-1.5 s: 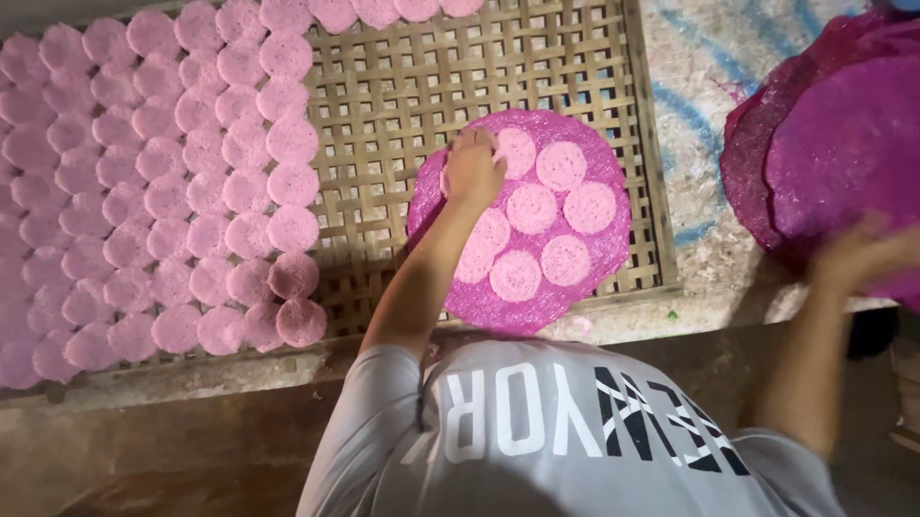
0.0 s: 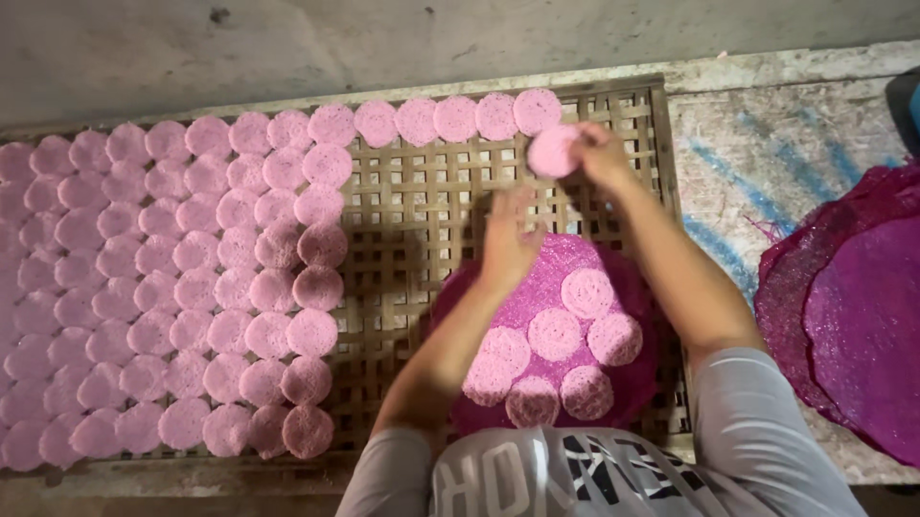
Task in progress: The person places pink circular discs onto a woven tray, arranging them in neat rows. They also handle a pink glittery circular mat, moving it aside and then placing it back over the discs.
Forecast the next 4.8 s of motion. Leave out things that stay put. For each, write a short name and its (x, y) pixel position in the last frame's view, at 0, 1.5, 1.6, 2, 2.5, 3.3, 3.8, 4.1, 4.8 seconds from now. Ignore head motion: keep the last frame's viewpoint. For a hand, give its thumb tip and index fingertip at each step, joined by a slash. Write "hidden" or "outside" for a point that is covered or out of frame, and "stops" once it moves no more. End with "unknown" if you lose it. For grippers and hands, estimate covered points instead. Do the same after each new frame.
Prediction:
pink disc: (555, 151) (581, 105) stops
pink disc: (586, 293) (608, 101) (609, 103) (622, 101) stops
pink disc: (553, 333) (553, 333) (553, 333) (552, 291) (479, 253) (389, 154) stops
pink disc: (505, 350) (505, 350) (505, 350) (505, 350) (505, 350) (505, 350) (505, 350) (500, 339) (468, 164)
pink disc: (484, 376) (484, 376) (484, 376) (484, 376) (484, 376) (484, 376) (484, 376) (491, 370) (455, 328)
left hand: (542, 221)/(532, 194) (543, 325)/(545, 299) (538, 325)/(536, 303) (541, 284)/(540, 274) (448, 266)/(448, 251) (403, 307)/(399, 291) (469, 359)/(467, 332) (486, 377)/(476, 348) (453, 332)/(449, 315)
right hand: (568, 149)/(566, 131) (617, 99)/(622, 79) (617, 104)/(623, 83) (597, 184)/(595, 182) (493, 242)/(483, 233) (398, 147)/(394, 131) (460, 264)/(448, 246) (530, 358)/(510, 345) (474, 164)/(474, 148)

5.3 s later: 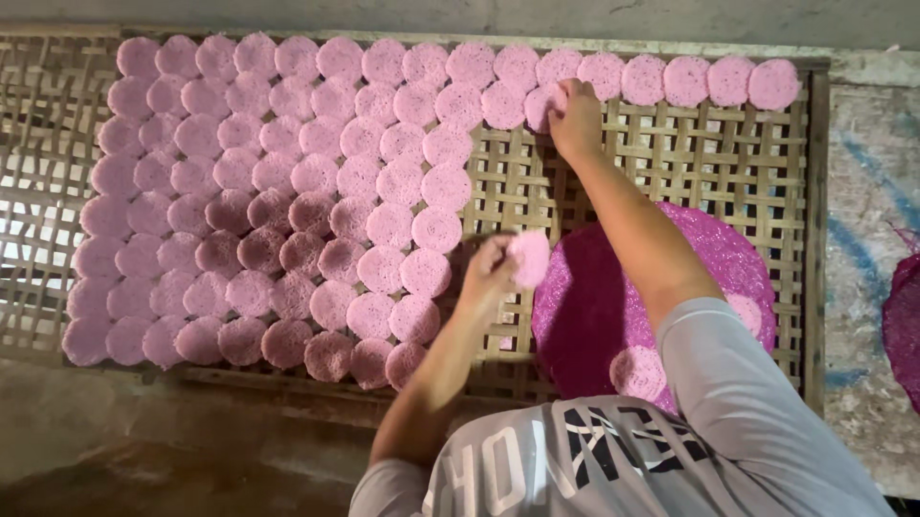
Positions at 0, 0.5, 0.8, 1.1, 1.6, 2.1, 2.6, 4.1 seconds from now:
pink disc: (545, 108) (553, 85) stops
pink disc: (528, 258) (579, 159) (594, 101) (599, 97) (576, 83) stops
pink disc: (740, 316) (740, 316) (740, 316) (740, 316) (762, 318) (719, 308) (712, 177) (604, 85)
pink disc: (678, 381) (678, 381) (678, 381) (678, 381) (678, 381) (690, 368) (599, 276) (658, 101)
pink disc: (638, 372) (638, 372) (638, 372) (638, 372) (638, 372) (638, 372) (638, 372) (609, 347)
left hand: (518, 257)/(518, 244) (575, 213)/(575, 185) (567, 232)/(568, 210) (569, 242)/(570, 220) (677, 361)/(693, 334) (669, 371)/(675, 361) (596, 274)/(594, 256) (589, 348)/(608, 322)
right hand: (550, 107)/(565, 77) (604, 141)/(595, 136) (605, 98)/(610, 81) (619, 98)/(638, 65) (772, 328)/(777, 312) (711, 336)/(715, 322) (739, 166)/(743, 161) (676, 104)/(694, 81)

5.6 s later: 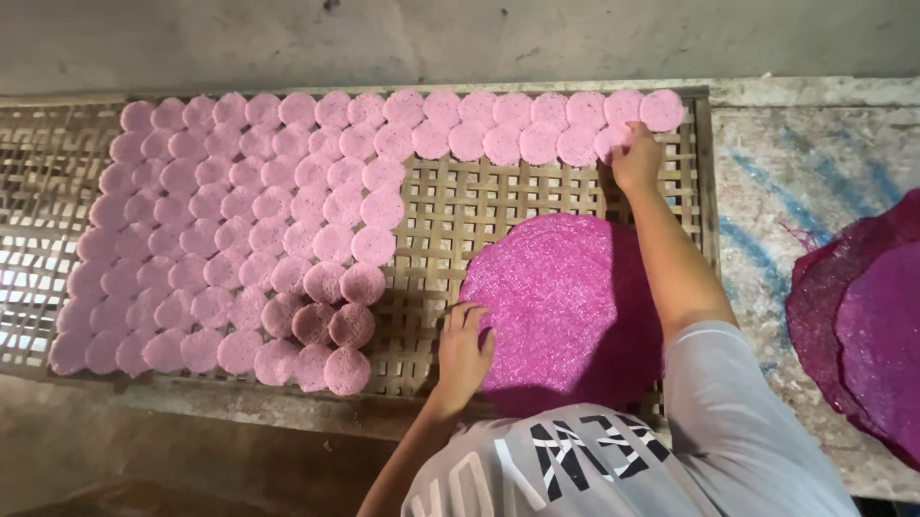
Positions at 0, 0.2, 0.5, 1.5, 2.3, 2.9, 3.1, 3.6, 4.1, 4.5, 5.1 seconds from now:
pink glittery circular mat: (566, 319) (566, 319) (555, 331) outside hidden hidden hidden hidden hidden hidden hidden
pink mesh mat with discs: hidden hidden hidden hidden hidden outside outside outside (72, 266) (88, 293) outside
left hand: (492, 334)/(488, 310) (488, 335)/(478, 309) (481, 337)/(461, 309) (491, 416)/(479, 391) outside outside outside (48, 396)/(42, 380) (143, 268)/(132, 260) (167, 285)/(158, 284) (56, 334)/(64, 332)
right hand: (614, 145)/(627, 124) (616, 159)/(641, 125) (603, 258)/(635, 229) (704, 378)/(748, 372) outside (51, 483)/(25, 487) (38, 458)/(14, 461) (207, 305)/(208, 298) (278, 250)/(285, 240) (281, 248)/(293, 235) (205, 300)/(214, 290)

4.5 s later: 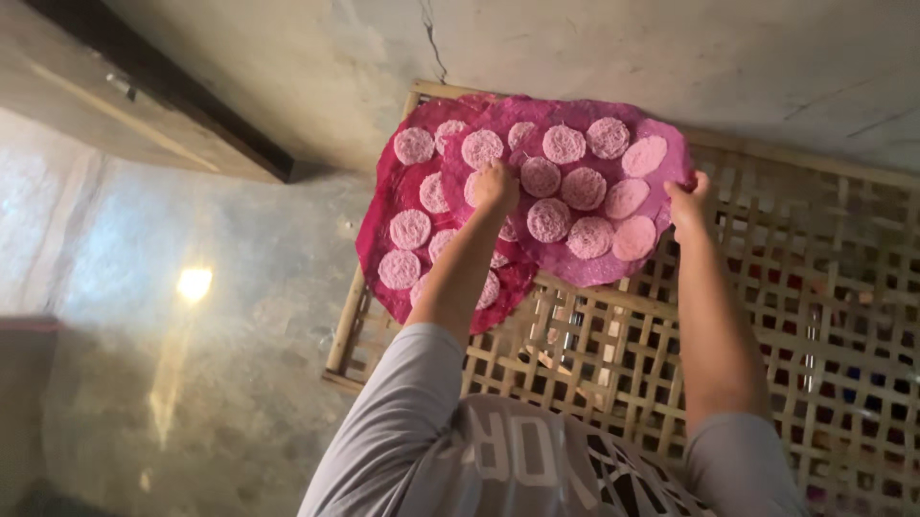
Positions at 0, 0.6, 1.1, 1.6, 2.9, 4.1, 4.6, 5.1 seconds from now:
pink mesh mat with discs: (571, 190) (442, 210) (368, 245) (216, 325) (110, 322) (260, 180) (257, 181) outside
crimson mesh mat with discs: (443, 215) (443, 215) (443, 215) (443, 215) (443, 215) (363, 180) (352, 171) (403, 328)
left hand: (516, 175)/(501, 169) (403, 188)/(406, 187) (415, 192)/(410, 175) (275, 287)/(275, 277) (270, 270)/(276, 255) (285, 188)/(283, 179) (275, 185)/(271, 178) (341, 281)/(357, 268)
right hand: (665, 180)/(683, 169) (564, 214)/(577, 205) (530, 238)/(549, 233) (414, 329)/(439, 318) (384, 295)/(406, 278) (430, 194)/(458, 177) (396, 159)/(421, 156) (471, 400)/(489, 367)

